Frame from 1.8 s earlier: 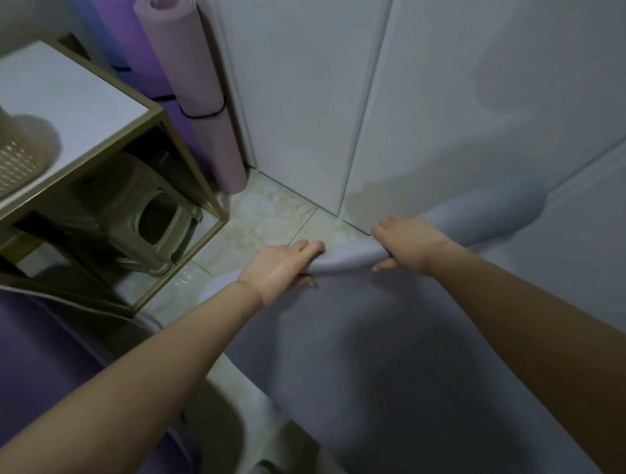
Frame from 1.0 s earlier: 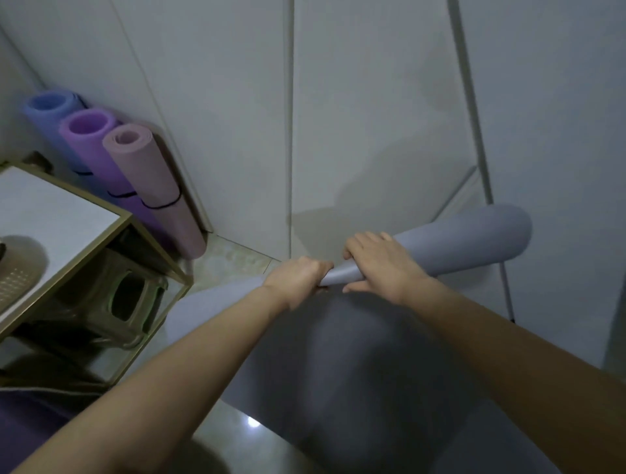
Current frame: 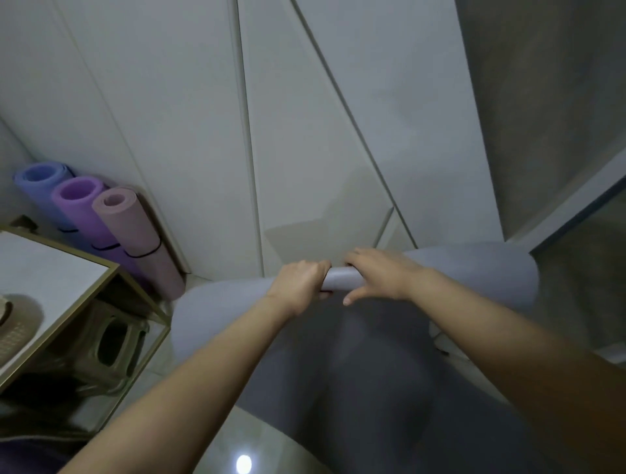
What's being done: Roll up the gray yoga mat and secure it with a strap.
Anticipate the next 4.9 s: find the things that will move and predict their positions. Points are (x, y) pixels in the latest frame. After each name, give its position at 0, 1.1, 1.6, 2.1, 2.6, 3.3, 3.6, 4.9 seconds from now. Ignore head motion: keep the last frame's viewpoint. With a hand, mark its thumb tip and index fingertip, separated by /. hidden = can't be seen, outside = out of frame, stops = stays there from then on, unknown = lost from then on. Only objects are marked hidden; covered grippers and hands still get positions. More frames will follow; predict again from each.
gray yoga mat: (342, 323) (340, 326) (359, 328) (365, 338) (368, 336) (373, 345) (373, 349) (384, 388)
left hand: (330, 286)/(324, 270) (314, 294)/(322, 281) (319, 303)/(339, 279) (355, 314)/(352, 286) (336, 314)/(351, 286) (352, 339)/(363, 299) (347, 312)/(350, 280) (360, 363)/(362, 317)
right hand: (340, 299)/(350, 269) (354, 302)/(359, 268) (375, 290)/(378, 276) (383, 307)/(377, 268) (384, 313)/(379, 288) (395, 306)/(381, 272) (388, 318)/(381, 281) (402, 372)/(392, 329)

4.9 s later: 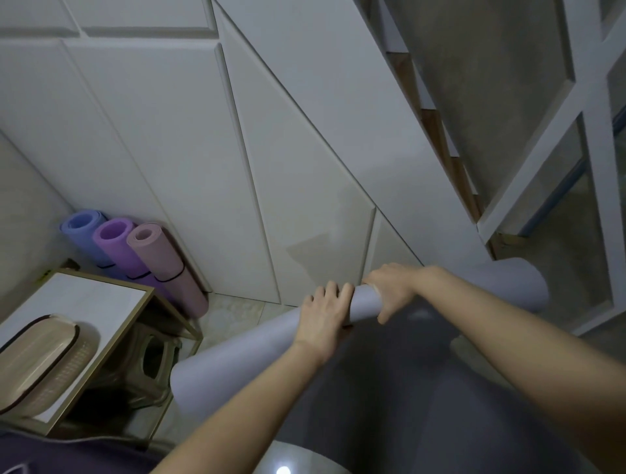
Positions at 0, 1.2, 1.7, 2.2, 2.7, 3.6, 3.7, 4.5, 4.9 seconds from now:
gray yoga mat: (367, 337) (371, 347) (366, 347) (378, 345) (367, 334) (367, 332) (367, 335) (370, 329) (371, 338)
left hand: (348, 322)/(346, 290) (353, 336)/(349, 304) (355, 348)/(354, 303) (375, 369)/(348, 301) (357, 315)/(351, 281) (347, 350)/(342, 279) (348, 344)/(348, 282) (359, 317)/(355, 262) (349, 352)/(346, 280)
right hand: (377, 323)/(369, 296) (385, 336)/(371, 309) (379, 332)/(363, 296) (386, 336)/(378, 310) (377, 327)/(369, 295) (368, 318)/(364, 285) (369, 321)/(369, 293) (379, 317)/(376, 271) (371, 323)/(377, 295)

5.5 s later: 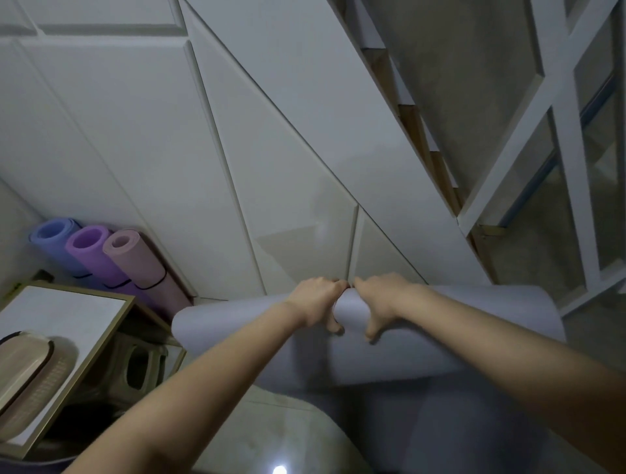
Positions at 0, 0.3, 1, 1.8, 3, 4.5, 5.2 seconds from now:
gray yoga mat: (354, 337) (362, 338) (367, 346) (372, 336) (366, 310) (381, 345) (383, 338)
left hand: (341, 329)/(346, 290) (346, 323)/(353, 272) (350, 340)/(353, 301) (366, 376)/(340, 287) (318, 293)/(350, 250) (345, 336)/(371, 295) (365, 323)/(372, 269)
right hand: (367, 340)/(359, 292) (370, 327)/(369, 281) (362, 333)/(369, 308) (378, 326)/(366, 280) (374, 302)/(380, 260) (391, 334)/(395, 312) (395, 331)/(402, 280)

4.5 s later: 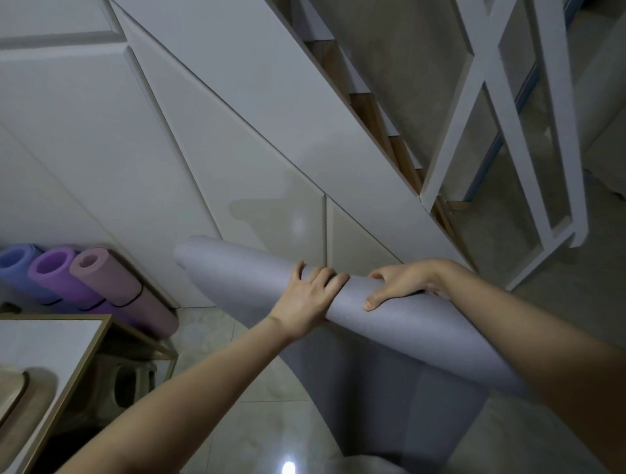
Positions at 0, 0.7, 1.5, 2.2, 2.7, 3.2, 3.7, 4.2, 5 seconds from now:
gray yoga mat: (352, 321) (354, 314) (353, 326) (350, 297) (344, 265) (329, 268) (328, 270) (317, 267) (312, 263)
left hand: (319, 317)/(339, 276) (336, 302)/(336, 251) (330, 327)/(348, 275) (326, 327)/(325, 259) (299, 254)/(328, 202) (303, 246)/(339, 206) (315, 251)/(306, 211) (290, 196)/(250, 228) (314, 258)/(266, 224)
right hand: (358, 308)/(364, 288) (363, 305)/(365, 258) (353, 313)/(356, 286) (356, 279)/(356, 234) (348, 244)/(353, 192) (343, 277)/(349, 205) (336, 264)/(365, 220) (323, 285)/(341, 242) (318, 276)/(326, 232)

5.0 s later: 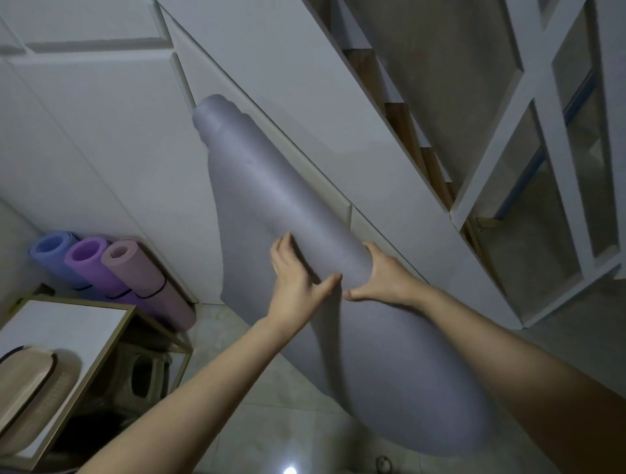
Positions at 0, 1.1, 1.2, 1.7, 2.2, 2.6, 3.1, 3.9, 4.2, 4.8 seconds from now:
gray yoga mat: (337, 279) (331, 301) (333, 303) (347, 311) (338, 309) (348, 315) (350, 329) (352, 320) (353, 323) (345, 313)
left hand: (340, 273)/(294, 235) (310, 296)/(328, 249) (309, 301)/(328, 248) (307, 322)/(342, 252) (315, 303)/(339, 255) (318, 301)/(350, 252) (304, 340)/(340, 274) (317, 316)/(340, 278) (307, 345)/(339, 266) (314, 307)/(345, 253)
right hand: (343, 292)/(354, 246) (339, 320)/(356, 253) (338, 317)/(357, 260) (349, 293)/(354, 266) (341, 327)/(357, 263) (355, 311)/(368, 262) (345, 307)/(350, 285) (358, 314)/(373, 269) (356, 307)/(360, 283) (335, 311)/(363, 260)

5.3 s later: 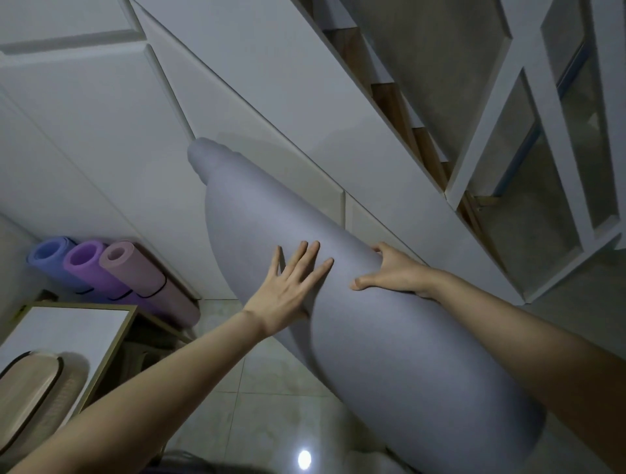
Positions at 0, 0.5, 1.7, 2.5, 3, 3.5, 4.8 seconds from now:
gray yoga mat: (342, 298) (334, 290) (330, 289) (342, 292) (334, 291) (332, 305) (340, 293)
left hand: (302, 317)/(328, 255) (297, 295)/(326, 243) (280, 282)/(321, 242) (287, 298)/(331, 246) (281, 287)/(328, 241) (300, 299)/(339, 245) (285, 287)/(339, 241)
right hand: (349, 284)/(364, 251) (329, 274)/(338, 250) (332, 279)/(331, 265) (344, 271)/(353, 249) (334, 260)/(341, 258) (336, 305)/(359, 267) (349, 289)/(357, 257)

